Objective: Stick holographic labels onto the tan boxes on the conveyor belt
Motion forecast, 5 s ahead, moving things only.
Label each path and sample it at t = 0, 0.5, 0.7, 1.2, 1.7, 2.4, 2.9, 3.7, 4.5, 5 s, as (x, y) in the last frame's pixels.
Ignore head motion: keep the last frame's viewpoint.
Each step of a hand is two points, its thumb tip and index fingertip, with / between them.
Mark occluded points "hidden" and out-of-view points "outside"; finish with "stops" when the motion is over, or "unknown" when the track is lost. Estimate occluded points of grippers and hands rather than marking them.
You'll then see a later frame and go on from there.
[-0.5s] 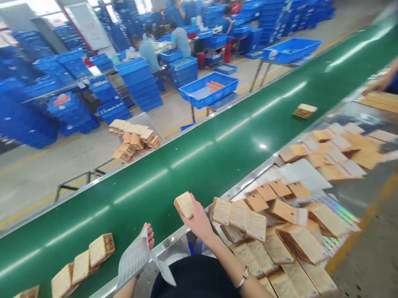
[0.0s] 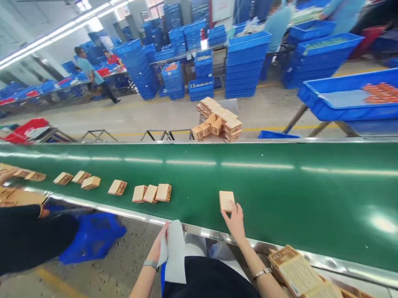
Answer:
holographic label sheet: (174, 251) (187, 241) (186, 241) (201, 219) (210, 229) (221, 241) (193, 249) (200, 247) (172, 243) (163, 229)
tan printed box: (227, 201) (169, 194) (169, 194) (169, 194) (169, 194) (169, 194) (169, 194) (201, 193) (211, 205) (211, 205)
tan printed box: (164, 193) (164, 193) (164, 193) (164, 193) (164, 193) (164, 193) (164, 193) (164, 193) (167, 193) (171, 198)
left hand: (171, 221)/(175, 222) (175, 212)/(172, 219) (172, 208)/(169, 219) (191, 201)/(193, 205) (205, 202)/(205, 211) (221, 218)/(219, 228) (206, 232)/(202, 238) (211, 234)/(210, 237) (171, 218)/(167, 227) (167, 215)/(162, 225)

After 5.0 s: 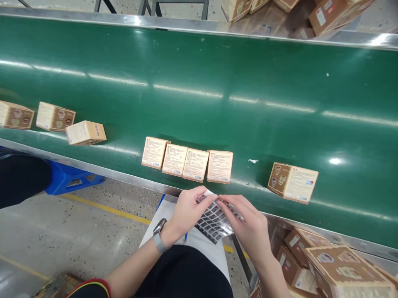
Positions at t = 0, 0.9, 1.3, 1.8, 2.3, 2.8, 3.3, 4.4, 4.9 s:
holographic label sheet: (216, 220) (198, 222) (202, 214) (199, 213) (203, 215) (171, 216) (156, 212) (126, 207) (110, 187)
tan printed box: (195, 165) (195, 165) (195, 165) (195, 165) (195, 165) (195, 165) (195, 165) (113, 144) (115, 146)
tan printed box: (175, 160) (175, 160) (175, 160) (175, 160) (175, 160) (175, 160) (175, 160) (94, 138) (89, 137)
tan printed box: (155, 153) (155, 153) (155, 153) (155, 153) (155, 153) (155, 153) (155, 153) (78, 129) (72, 129)
left hand: (215, 195)/(206, 207) (199, 190)/(187, 201) (211, 203)/(203, 208) (210, 202)/(201, 206) (206, 194)/(198, 201) (177, 199)/(177, 199) (162, 187)/(165, 194) (133, 187)/(138, 189) (116, 174)/(117, 182)
right hand: (222, 201)/(217, 201) (213, 198)/(209, 199) (232, 165)/(233, 169) (231, 165)/(232, 168) (240, 166)/(258, 159) (173, 197)/(179, 206) (160, 193)/(163, 199) (116, 154)/(119, 139) (118, 176)/(117, 178)

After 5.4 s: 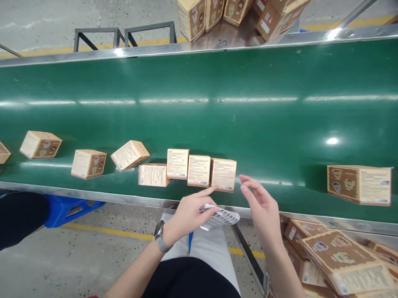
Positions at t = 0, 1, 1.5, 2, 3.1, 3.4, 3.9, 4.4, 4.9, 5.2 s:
holographic label sheet: (221, 217) (215, 216) (201, 225) (188, 218) (197, 213) (199, 214) (171, 221) (179, 220) (129, 200) (123, 196)
tan printed box: (224, 175) (225, 174) (284, 151) (313, 127) (313, 127) (313, 127) (313, 127) (313, 127) (313, 127) hidden
tan printed box: (199, 170) (199, 170) (199, 170) (199, 170) (198, 170) (198, 171) (247, 150) (232, 155) stops
tan printed box: (178, 163) (178, 163) (178, 163) (178, 163) (178, 163) (178, 163) (178, 163) (190, 169) (177, 154) (154, 153)
tan printed box: (154, 175) (154, 175) (154, 175) (154, 175) (154, 175) (154, 175) (154, 175) (154, 175) (166, 155) (142, 155)
tan printed box: (88, 163) (88, 163) (88, 163) (88, 163) (88, 163) (88, 163) (88, 163) (88, 163) (99, 167) (74, 164)
left hand: (214, 207)/(216, 214) (215, 209)/(213, 217) (196, 204)/(197, 210) (194, 201)/(195, 206) (198, 206)/(195, 213) (199, 208)/(198, 213) (173, 212)/(175, 216) (177, 212)/(180, 212) (119, 189)/(126, 193) (109, 189)/(121, 192)
right hand: (239, 187)/(238, 190) (237, 169)/(252, 166) (252, 168)/(294, 148) (200, 205)/(193, 204) (217, 169)/(222, 169) (225, 178)/(234, 158) (236, 167)/(244, 139) (207, 179)/(219, 150) (182, 166)/(188, 141) (163, 166)/(164, 141)

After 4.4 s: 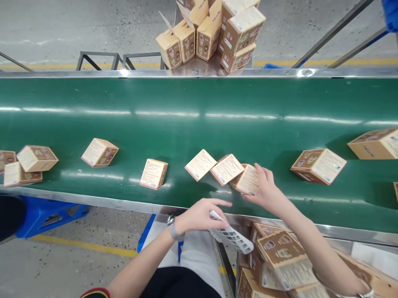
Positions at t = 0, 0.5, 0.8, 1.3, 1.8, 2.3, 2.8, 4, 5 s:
holographic label sheet: (231, 236) (170, 212) (165, 208) (156, 220) (170, 215) (178, 220) (186, 226) (223, 222) (285, 227)
tan printed box: (247, 180) (229, 164) (201, 163) (198, 165) (198, 165) (198, 165) (198, 165) (244, 170) (395, 171)
tan printed box: (227, 169) (217, 165) (190, 164) (176, 165) stops
tan printed box: (154, 174) (156, 174) (140, 171) (296, 169) stops
left hand: (229, 227)/(230, 227) (162, 199)/(164, 204) (153, 199)/(159, 203) (148, 203)/(149, 208) (168, 201)/(172, 197) (180, 199)/(175, 210) (193, 193)/(187, 201) (229, 203)/(227, 204) (282, 202)/(284, 208)
right hand: (244, 192)/(255, 162) (218, 177)/(223, 152) (198, 176)/(199, 151) (169, 190)/(168, 181) (175, 204)/(171, 200) (187, 205)/(184, 208) (218, 179)/(217, 182) (256, 168)/(263, 156) (304, 205)/(293, 201)

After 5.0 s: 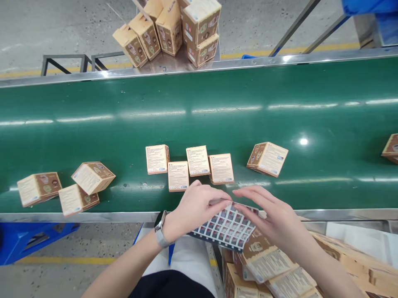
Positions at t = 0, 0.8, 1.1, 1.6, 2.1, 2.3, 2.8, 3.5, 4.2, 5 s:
holographic label sheet: (225, 227) (218, 221) (215, 218) (218, 209) (228, 208) (238, 214) (211, 232) (135, 260) (144, 252) (130, 236)
tan printed box: (221, 168) (221, 168) (221, 168) (246, 170) (257, 168) (259, 167) (265, 164) (224, 190) stops
tan printed box: (198, 161) (198, 161) (198, 161) (198, 161) (198, 161) (198, 161) (258, 169) (245, 155) (216, 162) (247, 156)
tan printed box: (178, 175) (178, 175) (178, 175) (178, 175) (178, 175) (178, 175) (178, 175) (232, 158) (186, 164) (186, 164)
tan printed box: (157, 159) (157, 159) (157, 159) (157, 159) (157, 159) (157, 159) (157, 159) (212, 158) (184, 162) (184, 162)
tan printed box: (93, 177) (93, 177) (93, 177) (93, 177) (93, 177) (93, 177) (93, 177) (93, 177) (179, 172) (166, 169)
tan printed box: (39, 189) (39, 189) (39, 189) (39, 189) (39, 189) (39, 189) (39, 189) (39, 189) (39, 189) (141, 186)
left hand: (227, 200)/(230, 206) (222, 199)/(219, 206) (213, 193)/(212, 201) (225, 193)/(227, 194) (236, 194)/(238, 195) (234, 200)/(230, 202) (223, 203)/(220, 211) (141, 222)/(136, 234) (148, 216)/(145, 229) (112, 210)/(128, 211)
right hand: (239, 203)/(234, 198) (234, 204)/(225, 206) (244, 190)/(243, 193) (251, 165)/(251, 170) (267, 161)/(279, 156) (244, 173)/(254, 144) (247, 183)/(242, 153) (230, 169)/(226, 143) (169, 183)/(157, 159) (235, 144)/(268, 122)

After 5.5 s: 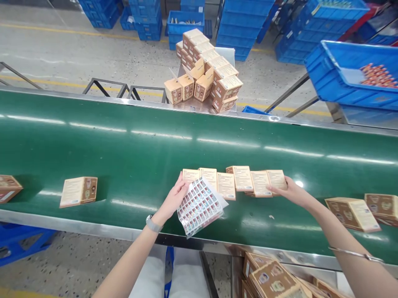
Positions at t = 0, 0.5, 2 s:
holographic label sheet: (200, 206) (122, 207) (178, 227)
tan printed box: (277, 180) (217, 194) (207, 193)
tan printed box: (260, 184) (197, 194) (190, 189)
tan printed box: (241, 178) (182, 185) (172, 183)
tan printed box: (226, 185) (162, 190) (153, 190)
tan printed box: (208, 177) (145, 179) (134, 184)
tan printed box: (191, 175) (127, 176) (114, 186)
left hand: (191, 183)/(194, 191) (121, 181)/(123, 185) (195, 224)/(192, 225)
right hand: (267, 185)/(271, 178) (211, 200)/(214, 191) (215, 190)/(214, 194)

